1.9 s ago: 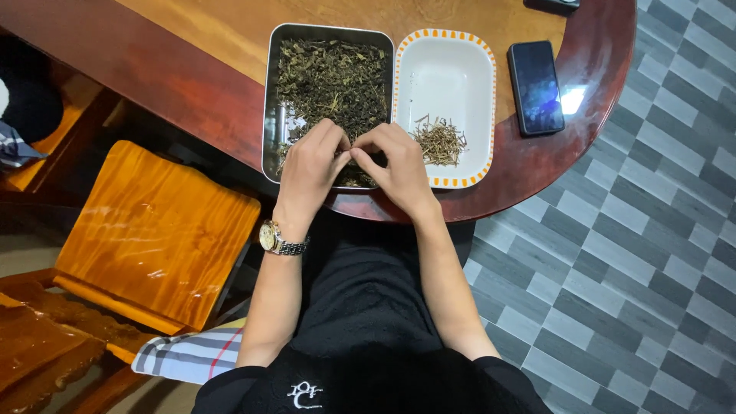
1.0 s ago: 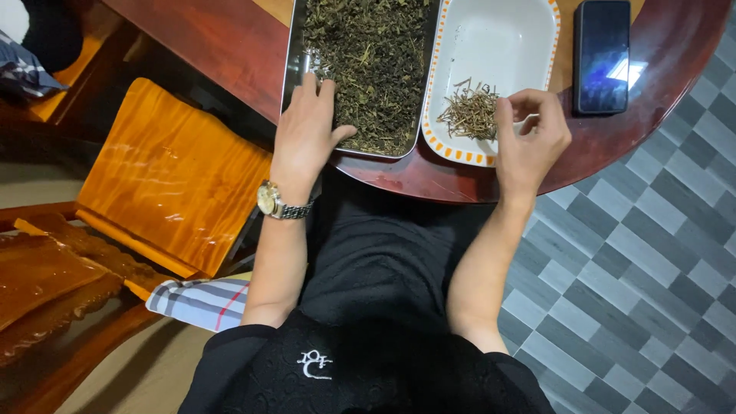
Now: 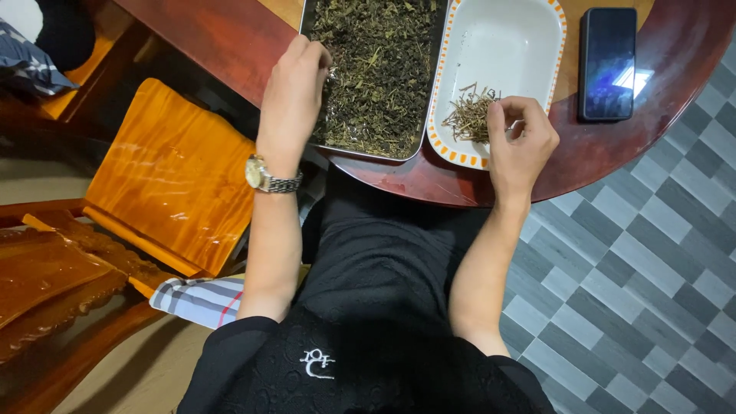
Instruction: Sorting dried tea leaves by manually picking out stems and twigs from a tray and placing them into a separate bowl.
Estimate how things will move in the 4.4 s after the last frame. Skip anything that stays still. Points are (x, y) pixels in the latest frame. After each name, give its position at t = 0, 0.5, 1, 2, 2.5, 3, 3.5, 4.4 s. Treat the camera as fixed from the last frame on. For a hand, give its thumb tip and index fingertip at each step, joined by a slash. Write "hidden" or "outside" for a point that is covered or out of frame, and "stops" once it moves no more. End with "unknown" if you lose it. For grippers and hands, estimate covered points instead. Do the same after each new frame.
left hand: (320, 67)/(323, 69) (321, 64)/(332, 72) (327, 81)/(336, 76) (437, 130)/(439, 122) (391, 145)/(387, 136) (385, 134)/(387, 135) (382, 132)/(386, 135) (425, 113)/(410, 117)
right hand: (498, 105)/(495, 114) (498, 107)/(495, 113) (496, 103)/(497, 111) (446, 117)/(448, 122) (519, 108)/(519, 100) (513, 111)/(508, 108) (508, 111)/(503, 111) (483, 109)/(483, 111)

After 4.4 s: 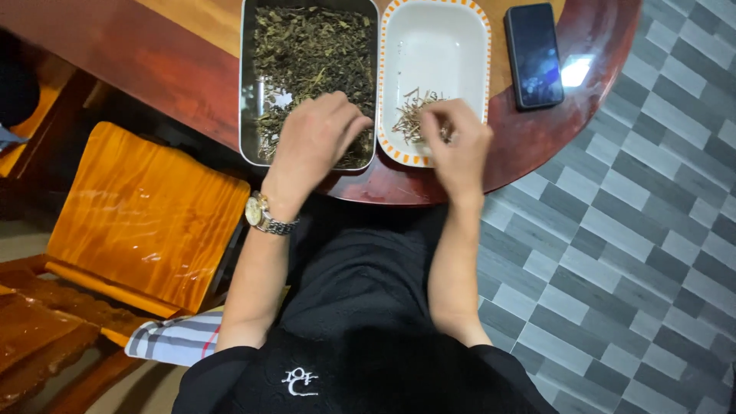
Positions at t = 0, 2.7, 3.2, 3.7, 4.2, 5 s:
black smartphone: (535, 55) (542, 78) (542, 61) (542, 62) (541, 56) (540, 67)
left hand: (368, 121)/(356, 126) (342, 106)/(336, 100) (341, 103)/(334, 96) (342, 103)/(334, 96) (332, 99)/(332, 97) (315, 114)/(320, 109)
right hand: (422, 110)/(422, 113) (521, 68)/(553, 67) (519, 68)/(559, 46) (518, 70)/(554, 59) (523, 76)/(553, 61) (437, 104)/(444, 95)

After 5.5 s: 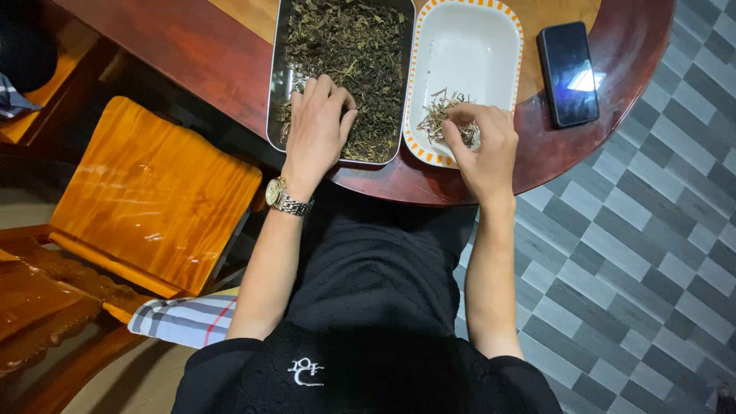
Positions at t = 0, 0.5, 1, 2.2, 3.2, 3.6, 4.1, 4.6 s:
left hand: (358, 111)/(348, 109) (360, 108)/(352, 109) (357, 103)/(345, 98) (341, 78)/(341, 78) (343, 91)/(349, 99) (337, 93)/(348, 101) (353, 115)/(363, 117) (409, 129)/(404, 129)
right hand: (447, 120)/(450, 120) (369, 114)/(379, 105) (422, 104)/(422, 104) (464, 121)/(462, 124) (459, 123)/(457, 125) (450, 124)/(448, 126) (404, 128)/(406, 124) (410, 120)/(415, 124)

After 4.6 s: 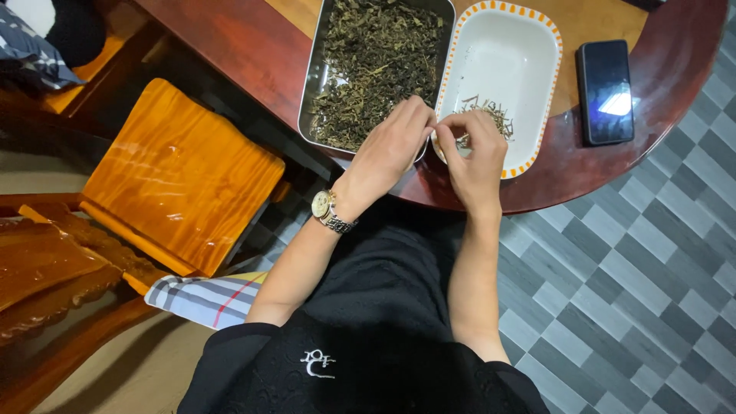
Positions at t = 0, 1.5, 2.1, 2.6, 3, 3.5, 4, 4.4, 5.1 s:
left hand: (435, 131)/(430, 130) (330, 75)/(334, 77) (322, 85)/(350, 87) (438, 131)/(449, 130) (322, 75)/(329, 78) (330, 78)/(332, 79) (315, 75)/(339, 71) (396, 114)/(398, 105) (335, 78)/(357, 80)
right hand: (437, 122)/(441, 126) (483, 125)/(480, 127) (473, 125)/(469, 127) (446, 130)/(446, 140) (488, 123)/(490, 123) (479, 125)/(476, 128) (473, 126)/(469, 129) (449, 129)/(450, 132) (495, 125)/(492, 124)

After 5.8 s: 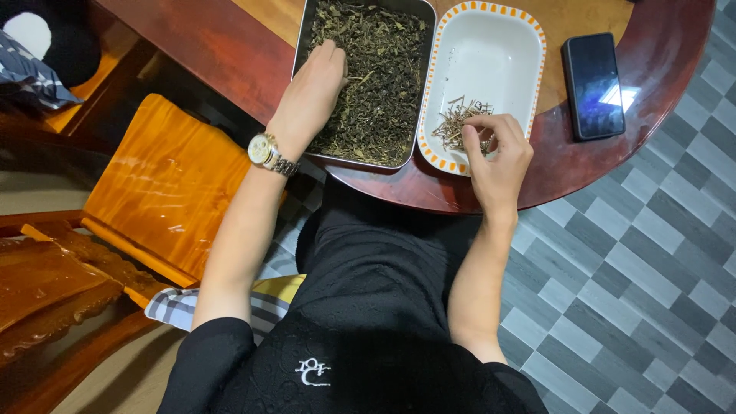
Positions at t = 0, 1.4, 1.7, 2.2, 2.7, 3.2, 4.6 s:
left hand: (333, 76)/(337, 84) (288, 70)/(294, 68) (310, 70)/(311, 71) (293, 70)/(307, 61) (383, 135)/(383, 121) (394, 137)/(393, 134) (324, 108)/(324, 115)
right hand: (468, 124)/(466, 127) (481, 118)/(478, 119) (474, 122)/(471, 123) (475, 124)/(473, 125) (408, 139)/(410, 134) (435, 134)/(439, 138) (457, 126)/(458, 127)

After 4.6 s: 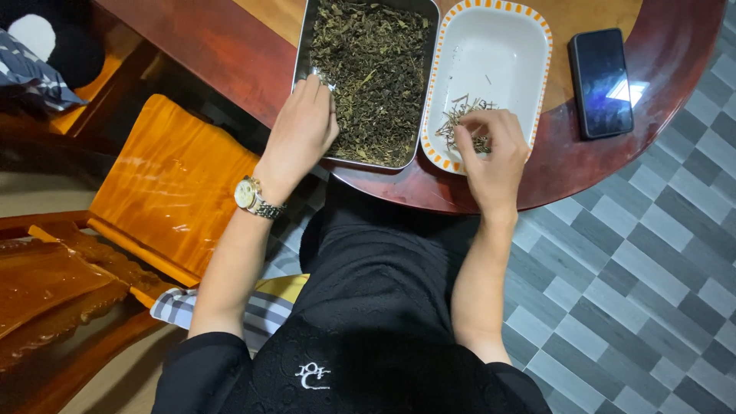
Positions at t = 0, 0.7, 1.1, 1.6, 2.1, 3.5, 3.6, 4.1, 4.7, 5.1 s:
left hand: (326, 107)/(325, 114) (394, 141)/(391, 138) (330, 104)/(332, 104) (334, 102)/(333, 111) (324, 107)/(334, 106) (389, 129)/(388, 122) (381, 127)/(382, 119) (353, 106)/(347, 105) (345, 96)/(344, 109) (356, 112)/(354, 117)
right hand: (460, 125)/(461, 126) (400, 134)/(404, 135) (482, 120)/(481, 116) (473, 123)/(470, 124) (468, 125)/(468, 125) (392, 125)/(395, 126) (394, 125)/(397, 128) (479, 126)/(477, 128) (485, 123)/(483, 126) (443, 125)/(443, 124)

